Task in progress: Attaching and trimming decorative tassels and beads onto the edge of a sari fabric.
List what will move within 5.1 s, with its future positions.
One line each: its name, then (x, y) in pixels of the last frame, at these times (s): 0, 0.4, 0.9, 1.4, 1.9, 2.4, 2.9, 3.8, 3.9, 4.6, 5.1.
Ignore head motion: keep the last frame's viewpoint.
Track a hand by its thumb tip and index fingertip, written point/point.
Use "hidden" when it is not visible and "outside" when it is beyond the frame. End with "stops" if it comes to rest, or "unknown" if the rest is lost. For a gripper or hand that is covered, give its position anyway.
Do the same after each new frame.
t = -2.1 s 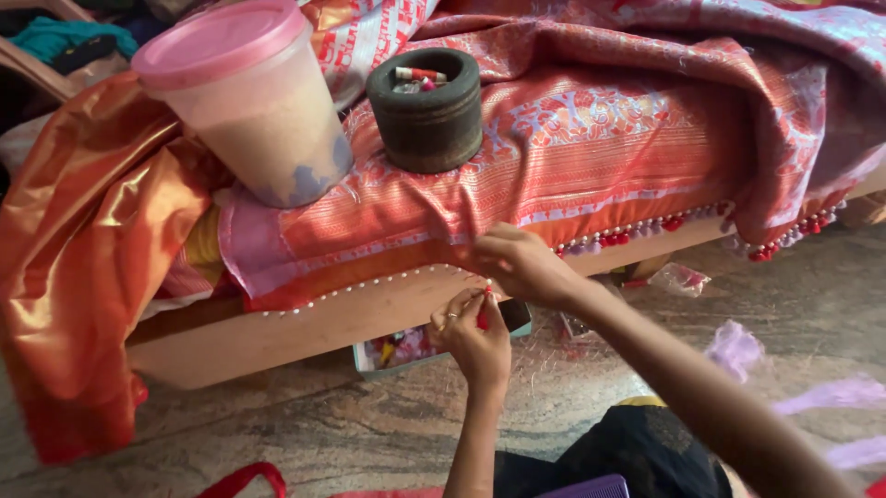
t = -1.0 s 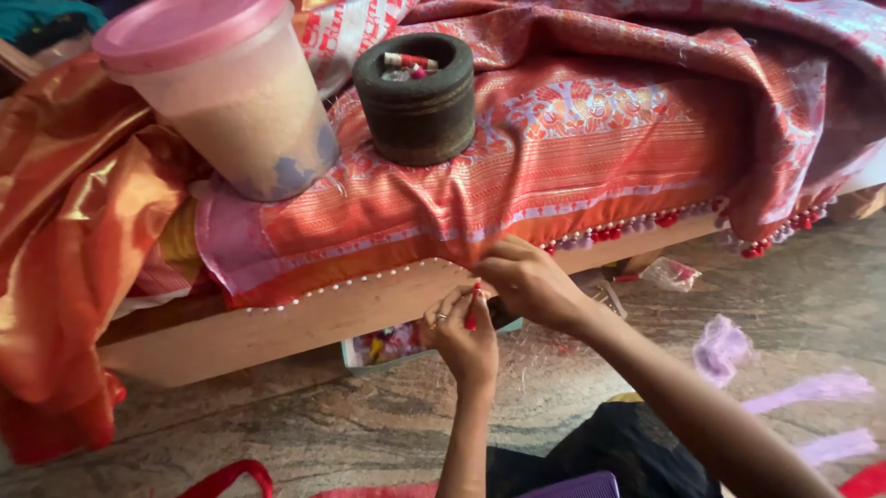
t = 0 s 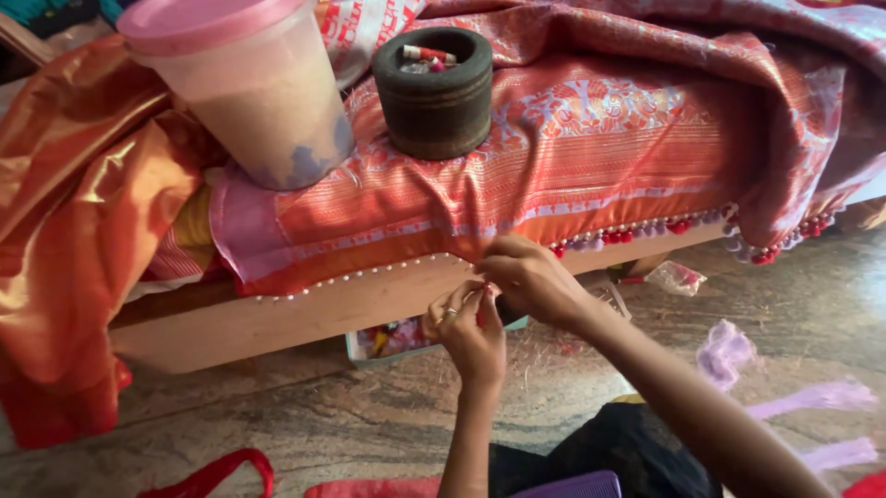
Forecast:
red thread tassel bundle: (482, 318) (508, 306) (509, 314) (511, 318) (509, 317) (514, 309) (518, 309) (520, 309) (515, 303) (520, 306) (533, 303)
left hand: (490, 292)/(487, 287) (501, 286)/(500, 284) (499, 292)/(496, 287) (505, 296)/(505, 293) (507, 292)/(502, 289) (500, 285)/(500, 274) (512, 285)/(508, 280) (503, 278)/(497, 279) (498, 278)/(493, 279) (507, 274)/(506, 277) (523, 285)/(518, 280)
right hand: (494, 279)/(488, 270) (518, 291)/(516, 280) (527, 300)/(522, 287) (526, 293)/(528, 289) (517, 281)/(510, 285) (527, 273)/(523, 278) (525, 280)/(526, 273) (534, 284)/(529, 282) (535, 283)/(528, 283) (530, 293)/(528, 293) (538, 274)/(534, 270)

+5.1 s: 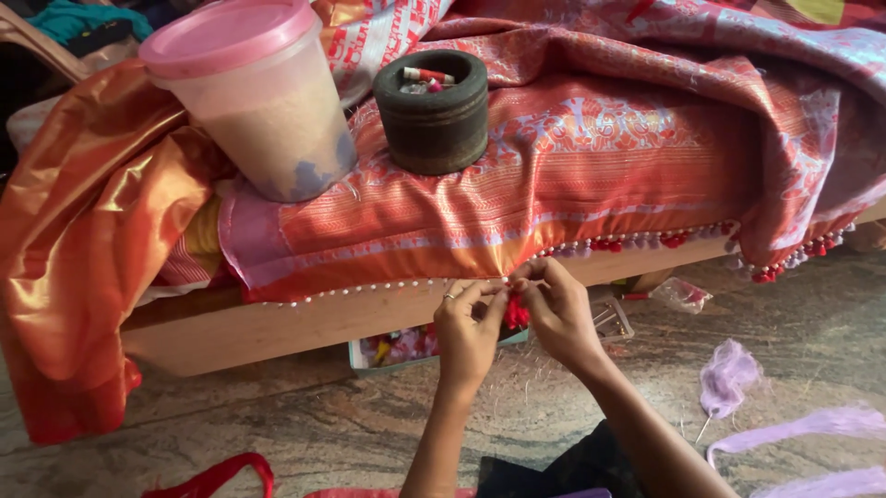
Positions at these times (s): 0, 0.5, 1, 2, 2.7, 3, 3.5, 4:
left hand: (506, 293)/(501, 289) (480, 288)/(478, 290) (479, 292)/(477, 295) (488, 284)/(480, 281) (491, 281)/(491, 283) (489, 272)/(494, 276) (512, 274)/(499, 301) (510, 272)/(505, 291)
right hand: (520, 284)/(517, 280) (526, 295)/(527, 289) (529, 300)/(525, 294) (498, 284)/(495, 270) (517, 285)/(515, 285) (534, 261)/(530, 262) (520, 269)/(518, 270) (519, 273)/(518, 272)

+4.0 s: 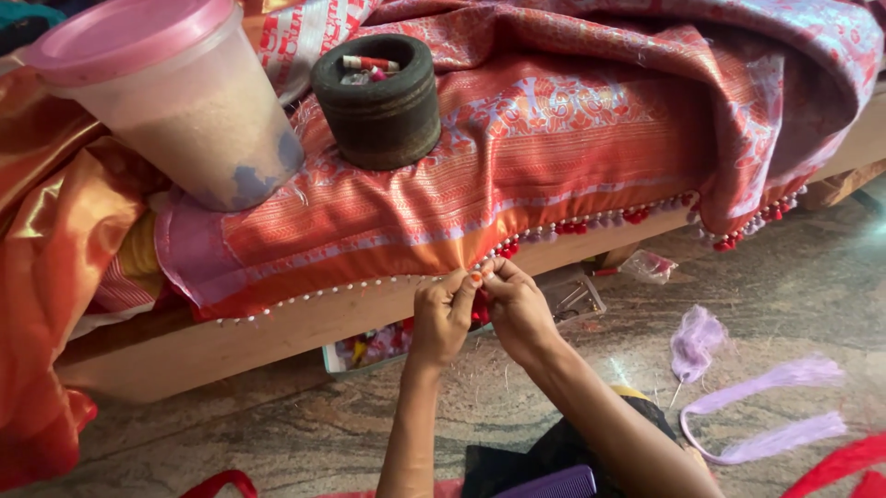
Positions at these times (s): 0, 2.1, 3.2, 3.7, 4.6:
red thread tassel bundle: (479, 307) (476, 269) (461, 295) (462, 303) (454, 306)
black-handled scissors: hidden outside (551, 366) (556, 368) (542, 367)
left hand: (476, 272)/(473, 291) (456, 261)/(457, 257) (442, 284)/(447, 286) stops
right hand: (487, 270)/(485, 270) outside (578, 398)/(588, 413) (586, 405)/(595, 415) (571, 401)/(581, 414)

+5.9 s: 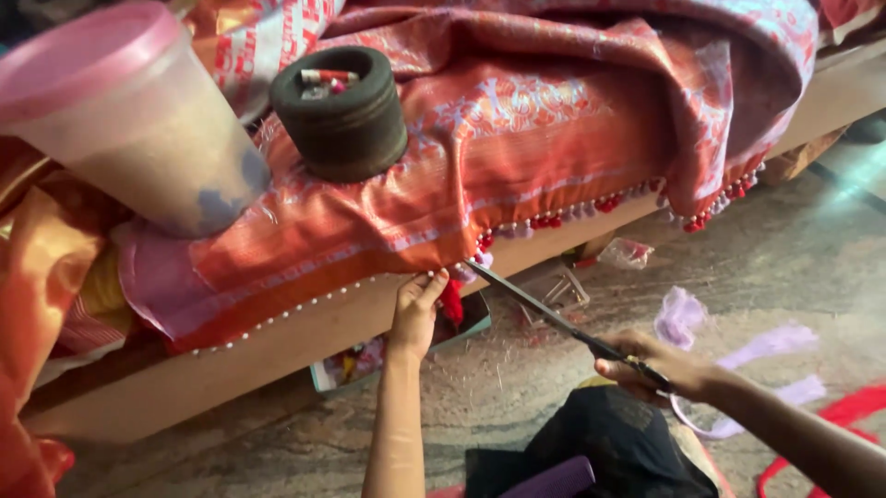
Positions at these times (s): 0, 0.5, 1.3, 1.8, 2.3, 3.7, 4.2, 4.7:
red thread tassel bundle: (451, 300) (450, 306) (446, 307) (447, 303) (447, 302) (455, 354) (481, 380) (493, 375)
black-handled scissors: (581, 336) (576, 295) (536, 282) (539, 283) (538, 291) hidden hidden hidden
left hand: (443, 275)/(452, 283) (445, 275)/(456, 278) (438, 289)/(452, 288) (440, 288)/(453, 289) (443, 284)/(453, 288) (444, 334)/(453, 331) (407, 315)/(405, 309) (420, 314)/(415, 317)
right hand: (598, 366)/(611, 377) (604, 343)/(630, 326) (568, 325)/(578, 283) (567, 325)/(591, 288) (563, 340)/(587, 307) (474, 372)/(470, 357) (489, 386)/(489, 400) (503, 394)/(504, 389)

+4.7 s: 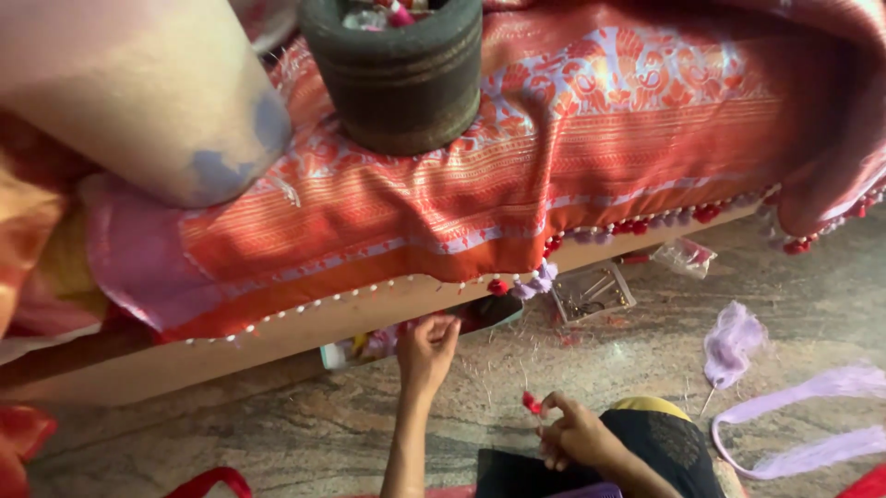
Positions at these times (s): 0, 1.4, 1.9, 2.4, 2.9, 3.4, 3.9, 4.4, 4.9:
red thread tassel bundle: (532, 403) (521, 341) (523, 337) (525, 343) (523, 342) (516, 370) (517, 357) (536, 336) (525, 336)
left hand: (458, 321)/(451, 322) (508, 321)/(506, 319) (506, 324)/(504, 322) (505, 324)/(507, 324) (504, 323)/(506, 323) (505, 324)/(507, 327) (529, 333)/(519, 303) (519, 303)/(535, 293) (512, 297)/(532, 297)
right hand: (541, 428)/(542, 422) (525, 319)/(522, 305) (522, 319)/(518, 306) (523, 319)/(518, 308) (521, 319)/(519, 308) (517, 323)/(514, 314) (538, 328)/(533, 310) (539, 281)/(533, 271) (538, 240)/(531, 232)

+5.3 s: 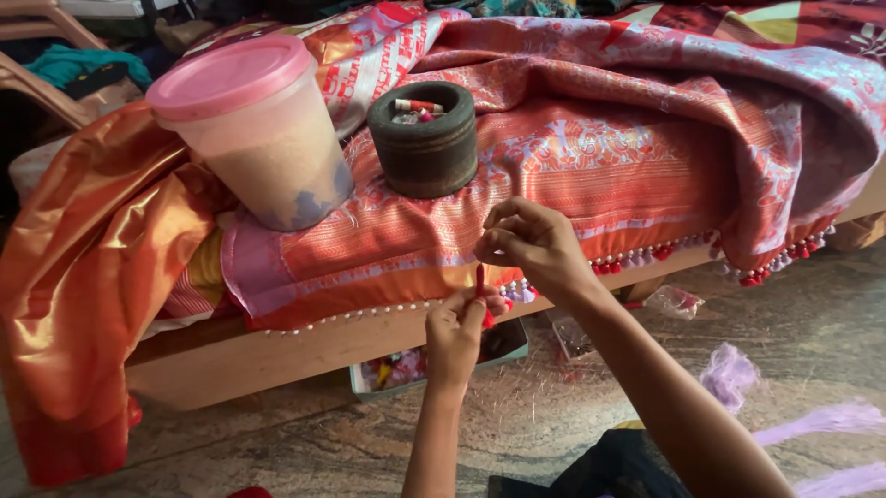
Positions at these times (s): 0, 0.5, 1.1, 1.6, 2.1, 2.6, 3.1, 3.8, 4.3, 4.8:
red thread tassel bundle: (485, 307) (483, 326) (478, 329) (483, 329) (488, 324) (486, 328) (489, 336) (489, 326) stops
purple plastic comb: (543, 471) (543, 471) (543, 471) (543, 471) (543, 471) (543, 471) (543, 471) (543, 471) outside (595, 355)
left hand: (481, 298)/(493, 293) (476, 313)/(468, 309) (472, 322)/(464, 324) (462, 310)/(472, 301) (471, 314)/(484, 313) (480, 318)/(496, 322) (476, 325)/(488, 322) (485, 311)/(497, 310) stops
right hand: (495, 232)/(490, 226) (514, 310)/(507, 311) (490, 315)/(480, 314) (485, 325)/(471, 336) (512, 352)/(497, 362) (499, 380)/(492, 376) (485, 312)/(472, 315) (490, 335)/(484, 329) outside (568, 365)/(555, 352)

